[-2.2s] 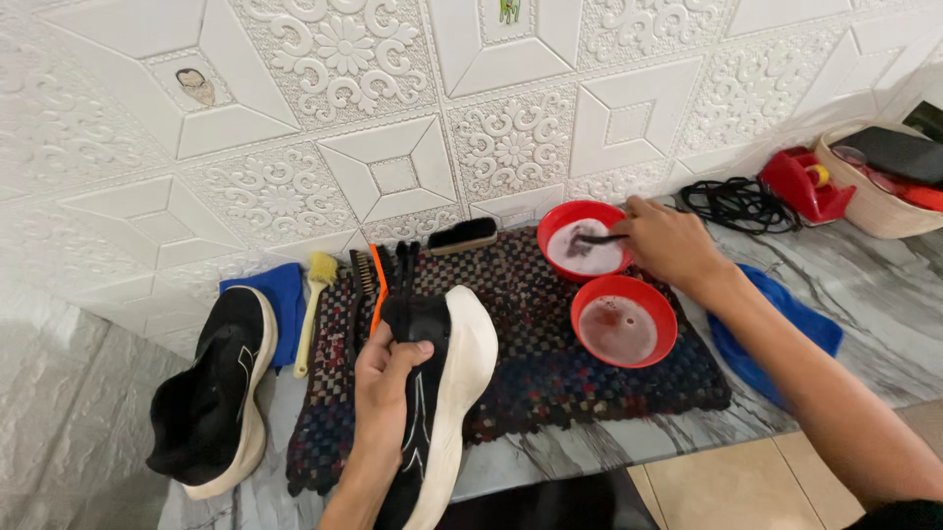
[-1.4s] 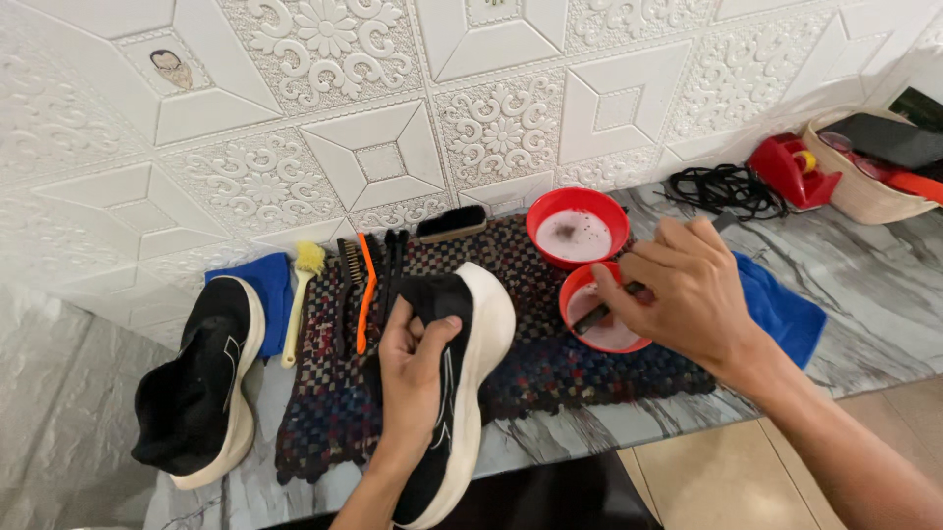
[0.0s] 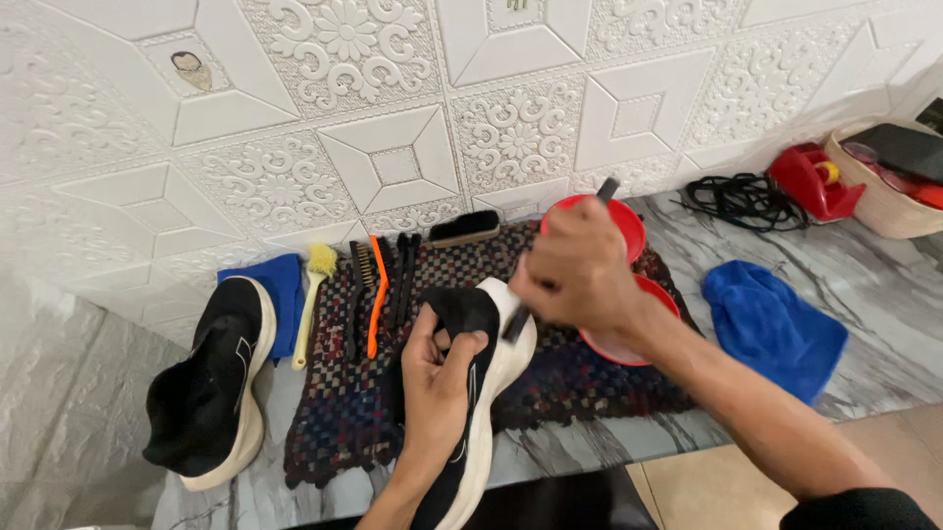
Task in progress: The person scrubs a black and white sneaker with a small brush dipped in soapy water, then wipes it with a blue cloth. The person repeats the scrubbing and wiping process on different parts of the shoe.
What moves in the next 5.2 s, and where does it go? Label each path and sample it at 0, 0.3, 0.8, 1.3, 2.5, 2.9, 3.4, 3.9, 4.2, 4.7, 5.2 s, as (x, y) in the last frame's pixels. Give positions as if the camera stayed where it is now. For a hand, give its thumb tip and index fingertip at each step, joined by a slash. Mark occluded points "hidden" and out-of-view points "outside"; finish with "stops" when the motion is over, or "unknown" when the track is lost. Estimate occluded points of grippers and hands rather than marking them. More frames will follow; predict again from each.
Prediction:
black sneaker with white sole: (471, 400) (465, 401) (465, 401) (458, 399) (440, 381) (469, 392) (462, 384) (466, 393) (466, 394) (461, 399) (458, 396)
small black brush: (557, 262) (542, 279) (548, 256) (537, 288) (662, 295) (555, 318) (536, 313) (528, 316) (539, 291) (538, 297) (528, 310)
left hand: (480, 340)/(462, 352) (476, 339)/(467, 345) (470, 338)/(457, 338) (454, 327)/(454, 317) (408, 315)/(382, 297) (466, 321)/(440, 348) (460, 317)/(450, 294) (463, 325)/(446, 300) (461, 330)/(440, 304) (456, 333)/(436, 352) (458, 331)/(458, 335)
right hand: (528, 255)/(557, 294) (517, 277)/(543, 316) (516, 244)/(547, 288) (494, 285)/(531, 315) (674, 314)/(662, 294) (530, 338)/(523, 343) (503, 359)/(513, 350) (500, 358)/(511, 352) (510, 330)/(517, 324) (513, 340)/(512, 327) (500, 355)/(500, 342)

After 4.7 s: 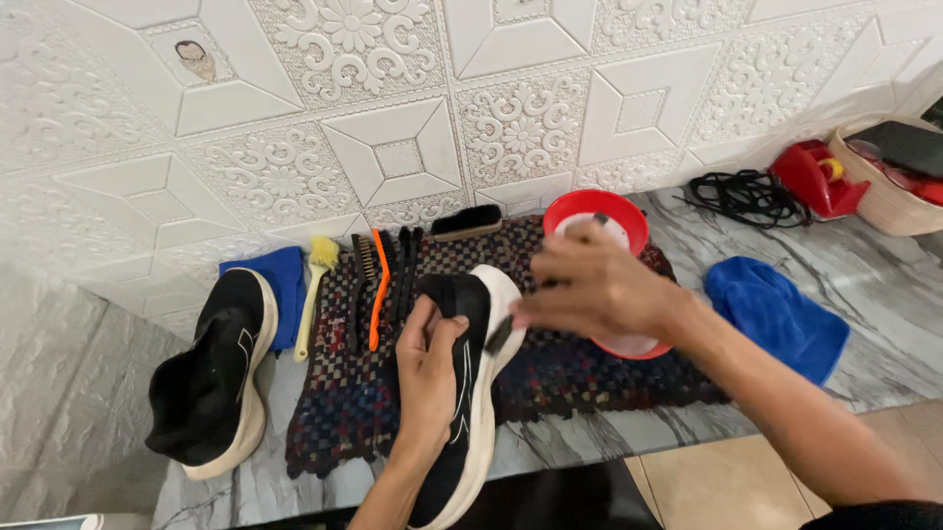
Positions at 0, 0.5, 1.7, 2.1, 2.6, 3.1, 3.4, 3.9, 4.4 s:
black sneaker with white sole: (464, 392) (462, 388) (458, 388) (427, 309) (406, 299) (430, 347) (437, 351) (454, 386) (449, 384)
small black brush: (544, 290) (534, 303) (549, 253) (623, 191) (636, 218) (671, 305) (639, 269) (531, 279) (542, 239)
left hand: (460, 326)/(440, 345) (462, 324)/(462, 328) (440, 325)/(438, 303) (450, 321)/(400, 263) (424, 349)/(388, 289) (373, 298)/(376, 279) (393, 298)/(381, 283) (440, 312)/(424, 300) (438, 313)/(418, 295)
right hand: (518, 333)/(517, 320) (505, 347)/(505, 335) (521, 282)/(526, 268) (625, 203)/(629, 191) (644, 235)/(630, 220) (683, 326)/(673, 302) (668, 291)/(633, 267) (498, 320)/(505, 318) (499, 288)/(520, 279)

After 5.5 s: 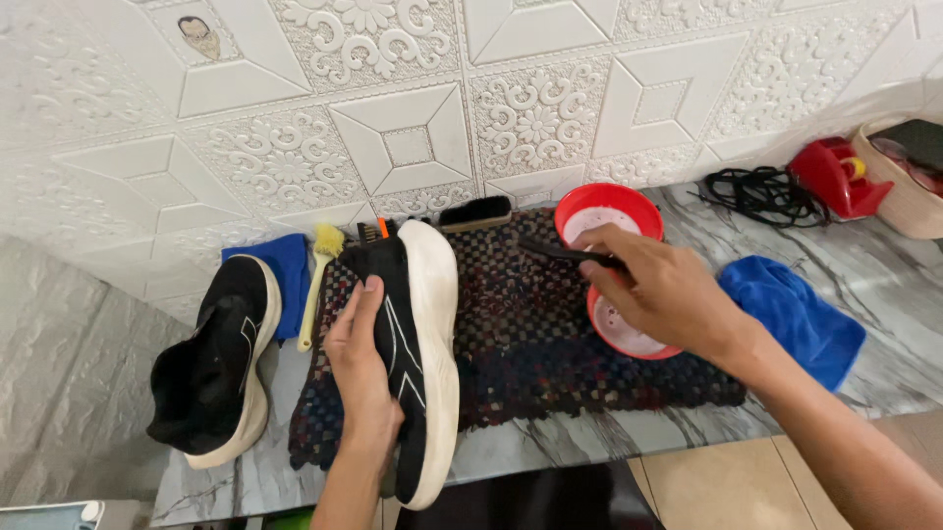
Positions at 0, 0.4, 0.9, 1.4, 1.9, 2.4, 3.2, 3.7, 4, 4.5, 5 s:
black sneaker with white sole: (417, 356) (408, 357) (413, 354) (411, 357) (437, 355) (465, 386) (461, 392) (463, 396) (459, 388) (464, 386) (455, 377)
small black brush: (586, 256) (545, 323) (617, 212) (661, 221) (667, 285) (585, 223) (568, 228) (592, 173) (544, 274) (572, 224) (594, 243)
left hand: (378, 290)/(369, 286) (364, 272)/(377, 279) (374, 272)/(383, 283) (369, 289)/(380, 278) (410, 291)/(398, 274) (466, 316)/(437, 297) (465, 329)/(457, 304) (463, 347)/(442, 318) (463, 330)/(441, 306) (463, 326)/(434, 308) (436, 313)/(414, 298)
right hand: (590, 279)/(581, 254) (547, 341)/(542, 334) (617, 227)/(615, 221) (677, 238)/(669, 218) (686, 305)/(679, 286) (546, 272)/(554, 258) (534, 284)/(548, 262) (543, 221)/(558, 202) (506, 328)/(523, 306) (528, 270)/(545, 255) (566, 273)/(582, 259)

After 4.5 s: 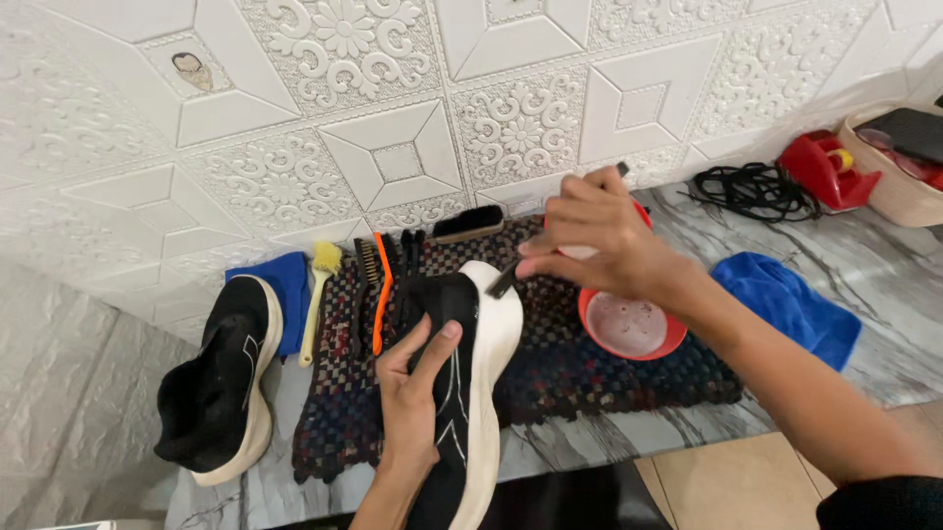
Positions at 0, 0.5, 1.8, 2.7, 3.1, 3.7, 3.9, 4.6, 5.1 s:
black sneaker with white sole: (460, 395) (450, 386) (428, 279) (439, 291) (429, 279) (424, 284) (421, 280) (449, 300) (443, 293)
small black brush: (556, 233) (579, 250) (633, 298) (487, 234) (553, 264) (631, 229) (652, 281) (510, 234) (512, 267)
left hand: (455, 336)/(430, 319) (428, 324)/(410, 310) (398, 243)/(383, 230) (419, 240)/(397, 231) (388, 234)/(377, 229) (386, 234)/(390, 224) (384, 232)/(390, 224) (427, 239)/(410, 234) (410, 243)/(403, 235)
right hand: (515, 279)/(530, 264) (554, 280)/(568, 266) (654, 333)/(637, 295) (499, 260)/(480, 240) (552, 291)/(553, 260) (639, 247)/(640, 229) (663, 298)/(661, 285) (528, 255)/(508, 231) (513, 281)/(504, 279)

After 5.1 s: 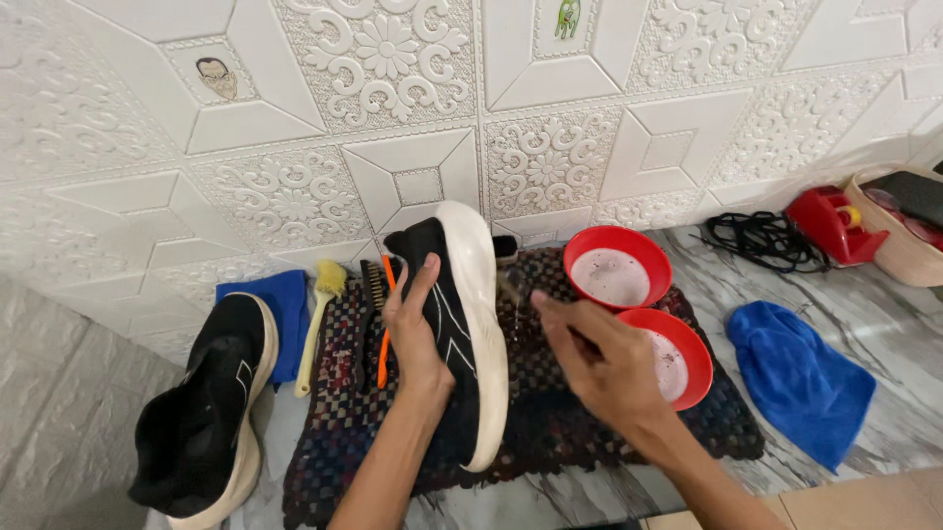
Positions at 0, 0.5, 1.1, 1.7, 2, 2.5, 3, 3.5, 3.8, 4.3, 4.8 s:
black sneaker with white sole: (460, 330) (441, 324) (448, 324) (436, 317) (449, 325) (416, 320) (434, 327) (445, 328) (411, 318) (430, 323) (426, 316)
small black brush: (545, 312) (543, 345) (641, 271) (618, 311) (508, 261) (482, 308) (481, 304) (513, 279) (482, 323) (478, 318) (535, 259)
left hand: (430, 276)/(419, 265) (408, 268)/(414, 253) (416, 271)/(425, 259) (404, 257)/(399, 238) (420, 263)/(415, 267) (370, 251)/(384, 246) (402, 256)/(414, 263) (402, 256)/(424, 255) (356, 255)/(380, 246) (388, 266)/(406, 254) (386, 250)/(396, 252)
right hand: (546, 327)/(536, 324) (536, 357)/(524, 339) (657, 292)/(650, 273) (634, 337)/(618, 307) (516, 277)/(505, 255) (481, 328)/(476, 318) (481, 314)/(475, 314) (525, 296)/(513, 292) (495, 329)/(485, 328) (482, 332)/(473, 314) (544, 281)/(536, 253)

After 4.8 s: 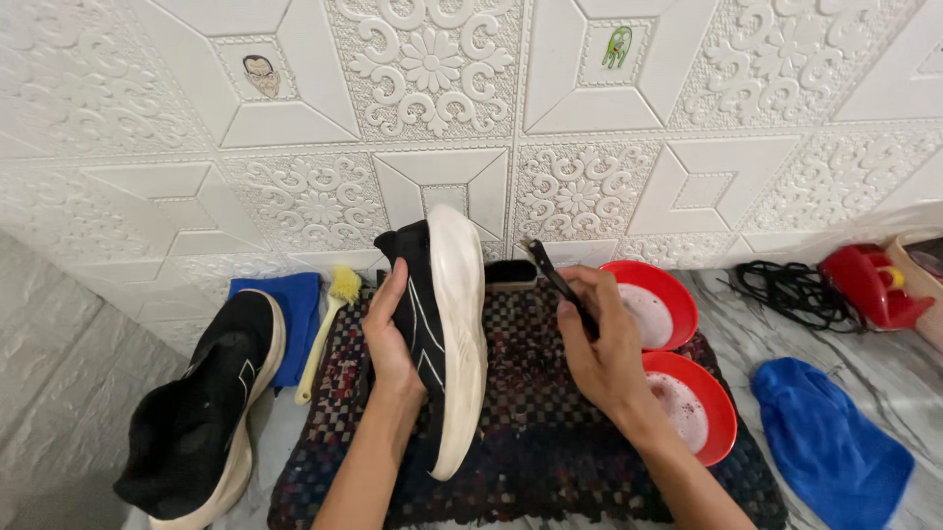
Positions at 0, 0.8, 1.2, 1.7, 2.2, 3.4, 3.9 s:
black sneaker with white sole: (442, 333) (448, 335) (452, 333) (472, 347) (454, 341) (455, 325) (448, 325)
small black brush: (561, 286) (672, 317) (700, 408) (635, 348) (535, 355) (551, 321) (597, 333)
left hand: (409, 260)/(418, 264) (417, 281)/(418, 267) (416, 281)/(413, 262) (441, 295)/(430, 285) (432, 279)/(423, 268) (449, 281)/(438, 265) (413, 274)/(411, 271)
right hand: (568, 310)/(563, 280) (686, 333)/(675, 320) (719, 434)/(713, 417) (619, 355)/(600, 325) (520, 369)/(526, 365) (554, 351)/(540, 323) (592, 357)/(589, 330)

